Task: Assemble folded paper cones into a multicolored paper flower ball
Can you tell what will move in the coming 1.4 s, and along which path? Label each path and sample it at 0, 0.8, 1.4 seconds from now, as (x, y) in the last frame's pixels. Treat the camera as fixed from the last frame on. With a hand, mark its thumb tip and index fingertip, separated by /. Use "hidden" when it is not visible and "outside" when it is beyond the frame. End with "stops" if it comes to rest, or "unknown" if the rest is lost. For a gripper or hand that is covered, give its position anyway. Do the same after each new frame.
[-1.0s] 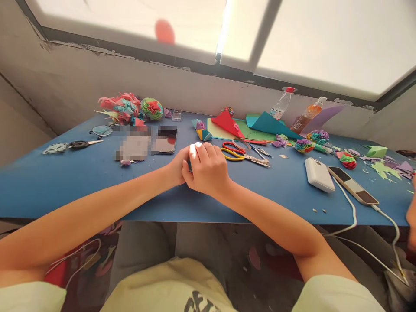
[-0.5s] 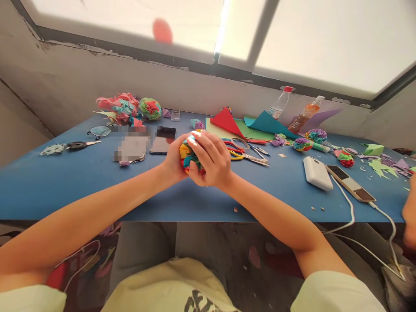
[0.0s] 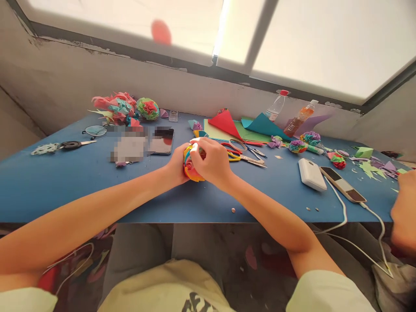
left hand: (196, 144)/(196, 148) (187, 144)/(194, 146) (191, 144)/(201, 150)

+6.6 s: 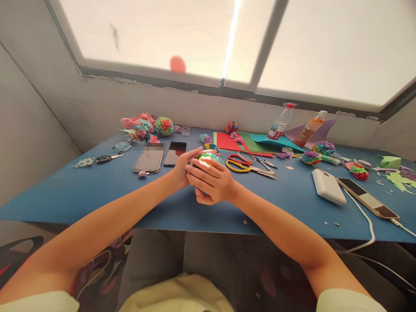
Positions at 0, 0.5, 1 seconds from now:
right hand: (198, 187)/(185, 178) (207, 161)/(204, 148) (201, 176)/(192, 168)

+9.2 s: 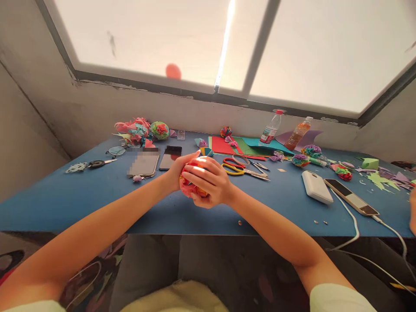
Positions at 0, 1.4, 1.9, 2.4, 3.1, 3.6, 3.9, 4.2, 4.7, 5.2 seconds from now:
multicolored paper flower ball: (196, 177) (200, 171) (202, 173) (200, 175) (199, 175) (206, 164) (204, 165) (200, 167) (202, 167) (202, 155)
left hand: (200, 153)/(206, 163) (196, 158)/(201, 160) (199, 158)/(203, 162) (199, 160)/(201, 164) (199, 159)/(204, 163) (190, 147)/(205, 150) (195, 150)/(210, 157) (198, 150)/(206, 156) (199, 155)/(206, 163) (191, 147)/(196, 142)
right hand: (192, 191)/(182, 177) (194, 178)/(192, 161) (194, 179)/(192, 168) (199, 180)/(193, 168) (197, 184)/(192, 170) (218, 156)/(212, 139) (204, 168)/(200, 160) (202, 165)/(201, 154) (202, 165)/(204, 154) unknown

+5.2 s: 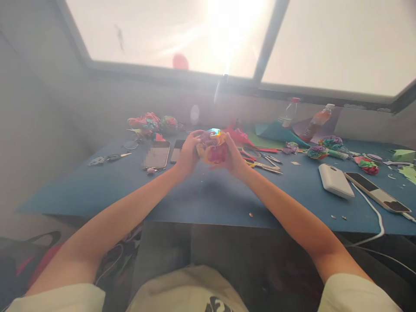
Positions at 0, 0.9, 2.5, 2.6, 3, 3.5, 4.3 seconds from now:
multicolored paper flower ball: (213, 147) (212, 140) (210, 152) (212, 157) (210, 161) (204, 156) (212, 138)
left hand: (201, 139)/(206, 134) (210, 143)/(206, 123) (205, 132)/(214, 140) (207, 136)/(216, 145) (205, 141)/(218, 148) (198, 140)/(204, 146) (208, 131)/(213, 141)

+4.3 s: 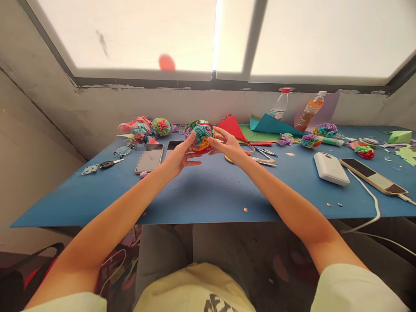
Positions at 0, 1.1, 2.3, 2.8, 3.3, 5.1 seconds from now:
multicolored paper flower ball: (200, 137) (203, 136) (202, 140) (204, 139) (202, 141) (191, 143)
left hand: (194, 131)/(202, 140) (192, 132)/(192, 133) (187, 133)/(191, 142) (204, 147)/(195, 125) (198, 138)/(195, 128) unknown
right hand: (208, 140)/(206, 128) (217, 129)/(211, 139) (203, 160)/(208, 123) (203, 158)/(213, 122) (202, 157)/(206, 126) (200, 158)/(201, 135)

